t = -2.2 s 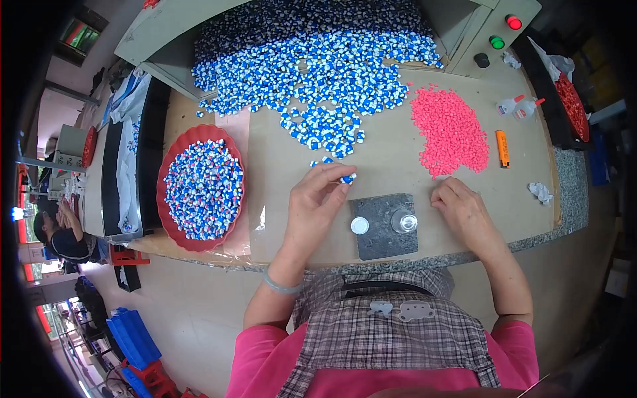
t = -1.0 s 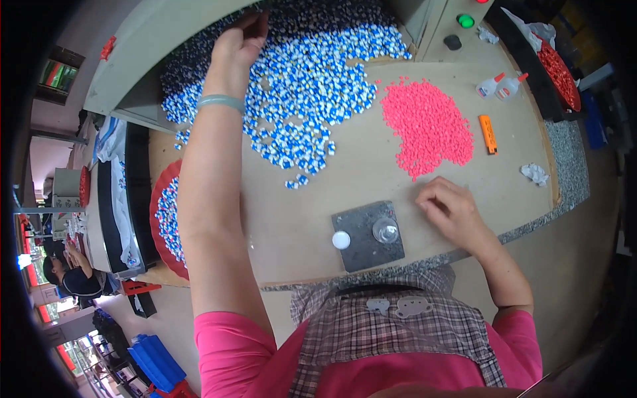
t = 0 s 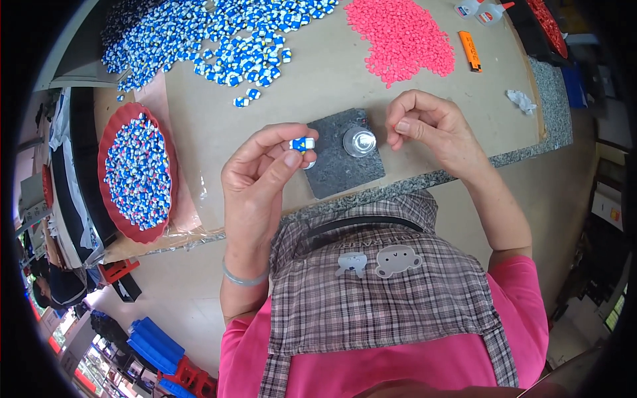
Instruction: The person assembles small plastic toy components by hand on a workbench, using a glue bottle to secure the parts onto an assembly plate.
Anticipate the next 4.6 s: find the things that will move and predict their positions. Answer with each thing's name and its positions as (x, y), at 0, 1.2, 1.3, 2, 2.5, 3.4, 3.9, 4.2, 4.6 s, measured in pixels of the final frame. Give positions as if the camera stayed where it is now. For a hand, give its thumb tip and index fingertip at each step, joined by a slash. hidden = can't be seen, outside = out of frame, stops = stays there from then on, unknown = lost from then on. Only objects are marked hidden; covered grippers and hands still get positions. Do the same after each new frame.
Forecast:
blue and white toy piece: (302, 144) (348, 153) (349, 153) (363, 161) (344, 156) hidden hidden (220, 126) (239, 138)
blue and white toy piece: (241, 101) (241, 101) (241, 101) (241, 101) (241, 101) (241, 101) (238, 103) (236, 113) (259, 122)
tiny pink plastic part: hidden (378, 147) (377, 148) (371, 158) (354, 154) hidden hidden hidden hidden
left hand: (297, 154)/(300, 127) (342, 163)/(342, 142) (344, 162)/(344, 142) (357, 165)/(360, 153) (338, 162)/(346, 149) (232, 114)/(229, 87) (240, 109)/(236, 98) (242, 117)/(234, 107) (262, 132)/(263, 113)
right hand: (398, 122)/(394, 122) (383, 143)/(402, 128) (383, 144)/(402, 129) (375, 155)/(398, 140) (397, 125)/(403, 116) (401, 101)/(401, 97) (404, 103)/(406, 100) (407, 107)/(413, 102) (406, 118)/(411, 113)

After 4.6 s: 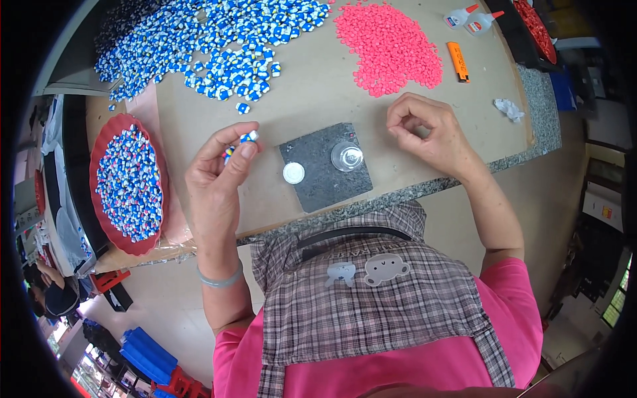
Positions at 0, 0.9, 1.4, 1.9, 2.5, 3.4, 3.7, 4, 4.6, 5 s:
blue and white toy piece: (229, 152) (277, 174) (308, 180) (286, 175) (259, 169) hidden hidden hidden hidden hidden
blue and white toy piece: (249, 136) (303, 158) (340, 166) (346, 170) (265, 143) hidden hidden hidden hidden hidden
blue and white toy piece: (243, 107) (243, 107) (243, 107) (243, 107) (243, 107) (243, 107) (243, 107) (244, 107) (242, 124) (265, 124)
tiny pink plastic part: hidden (365, 157) (360, 168) (356, 166) (260, 141) hidden hidden hidden hidden hidden
tiny pink plastic part: hidden hidden hidden hidden hidden hidden hidden hidden (384, 137) (373, 155)
left hand: (251, 146)/(252, 127) (308, 163)/(311, 142) (338, 174)/(344, 155) (346, 174)/(353, 156) (252, 148)/(267, 133) (243, 118)/(240, 102) (248, 116)/(244, 103) (248, 115)/(244, 108) (233, 125)/(248, 115) (256, 122)/(271, 105)
right hand: (394, 130)/(399, 125) (366, 154)/(379, 138) (364, 166)/(378, 141) (360, 167)/(377, 147) (401, 104)/(406, 97) (390, 105)/(389, 98) (394, 104)/(393, 98) (397, 115)/(390, 113) (387, 135)/(386, 129) (377, 155)/(381, 137)

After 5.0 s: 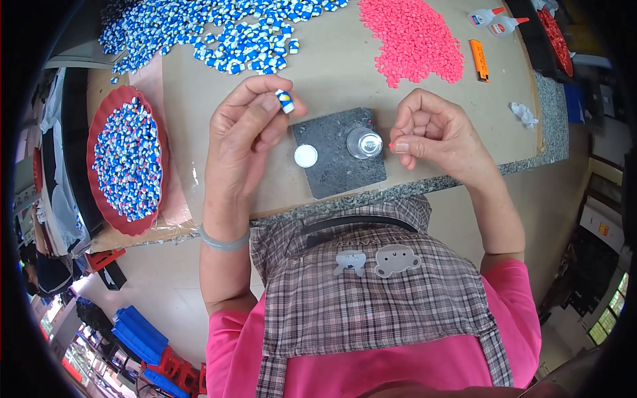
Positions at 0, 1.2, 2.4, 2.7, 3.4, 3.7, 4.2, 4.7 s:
blue and white toy piece: (285, 100) (368, 149) (247, 118) hidden hidden hidden hidden hidden
blue and white toy piece: hidden hidden hidden hidden (265, 78) (254, 74) (292, 106) (360, 138)
tiny pink plastic part: (391, 145) (377, 153) hidden hidden hidden hidden hidden hidden
tiny pink plastic part: hidden hidden hidden hidden (396, 132) (385, 147) stops
left hand: (271, 99)/(289, 82) (365, 157)/(363, 141) (215, 110)/(236, 107) (226, 84)/(242, 77) (272, 78)/(260, 74) (265, 74)/(263, 72) (291, 105)/(309, 101) (359, 149)/(362, 129)
right hand: (396, 145)/(402, 128) (384, 149)/(405, 134) (400, 90)/(403, 83) (410, 93)/(412, 91) (399, 129)/(398, 121) (389, 144)/(396, 130) (385, 149)/(397, 133) (388, 148)/(401, 130)

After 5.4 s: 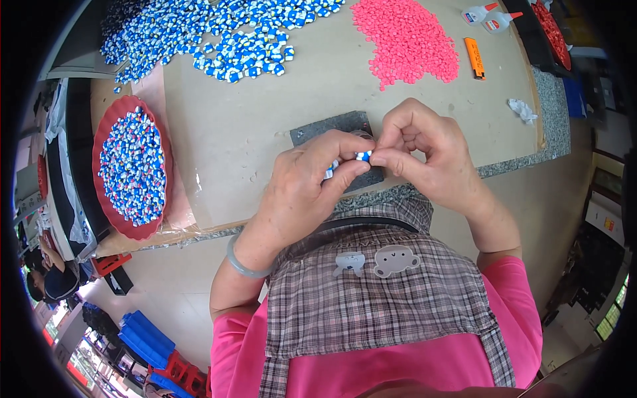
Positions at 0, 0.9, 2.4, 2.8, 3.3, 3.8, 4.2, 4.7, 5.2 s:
blue and white toy piece: (363, 156) (292, 147) hidden hidden hidden hidden hidden hidden hidden
blue and white toy piece: hidden hidden (262, 66) (277, 91) (328, 110) (364, 119) (361, 119) (330, 117) (325, 131)
tiny pink plastic part: hidden hidden (386, 116) (386, 126) (387, 121) (380, 117) (380, 117) (384, 143) (378, 148)
left hand: (364, 165)/(364, 147) (283, 135)/(297, 131) (272, 66)/(269, 62) (264, 82)/(275, 85) (321, 98)/(329, 97) (367, 120)/(370, 111) (373, 123)/(369, 117) (323, 113)/(341, 105) (318, 131)/(324, 116)
right hand: (375, 155)/(389, 143) (395, 94)/(393, 86) (389, 114)/(386, 112) (390, 123)/(391, 117) (395, 119)/(394, 103) (385, 118)/(393, 102) (388, 120)/(397, 98) (394, 139)/(400, 120) (383, 145)/(397, 128)

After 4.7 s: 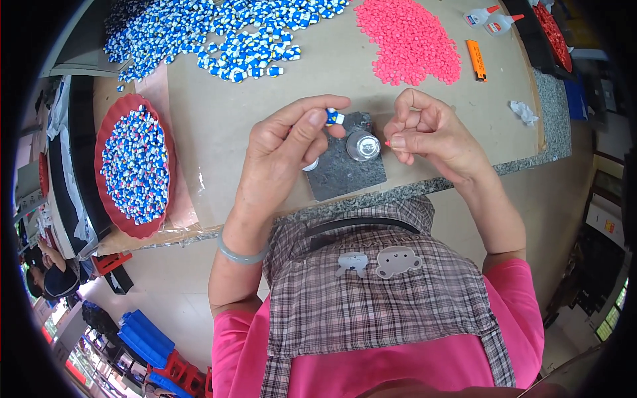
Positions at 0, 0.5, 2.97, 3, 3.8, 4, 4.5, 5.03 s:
blue and white toy piece: (334, 117) (329, 131) (322, 127) (322, 126) (369, 149) (382, 155) (388, 164) (396, 169)
tiny pink plastic part: (387, 143) (380, 149) hidden hidden (411, 158) (401, 167) (396, 163) (401, 167)
left hand: (327, 112)/(345, 105) (322, 131)/(328, 116) (318, 132)/(320, 116) (318, 132)/(320, 116) (362, 156)/(367, 139) (374, 161)/(382, 143) (382, 167)/(392, 153) (390, 171)/(399, 160)
right hand: (396, 139)/(403, 121) (386, 145)/(399, 129) (401, 159)/(396, 157) (400, 159)/(396, 157) (416, 155)/(415, 132) (409, 161)/(415, 136) (402, 164)/(418, 144) (406, 168)/(422, 152)

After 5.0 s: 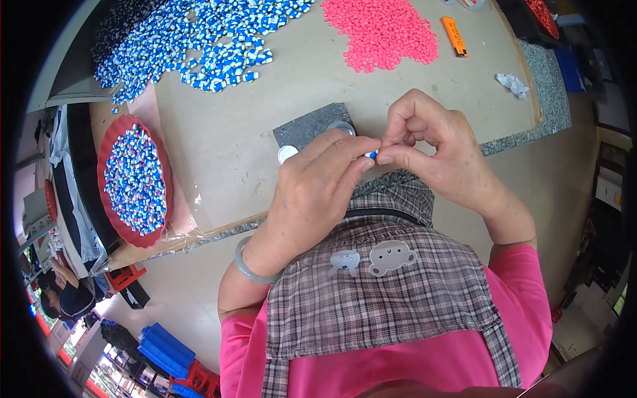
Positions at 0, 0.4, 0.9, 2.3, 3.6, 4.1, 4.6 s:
blue and white toy piece: (371, 154) (376, 154) (377, 153) (296, 136) hidden hidden hidden
left hand: (366, 157)/(373, 145) (371, 160)/(376, 144) (373, 158)/(378, 145) (294, 145)/(295, 128) (138, 153)/(130, 148) (262, 66)/(266, 52) (256, 65)/(264, 49)
right hand: (383, 152)/(397, 134) (388, 153)/(414, 134) (386, 151)/(407, 130) (408, 76)/(410, 71) (409, 78)/(411, 74) (411, 82)/(413, 78) (387, 105)/(393, 102)

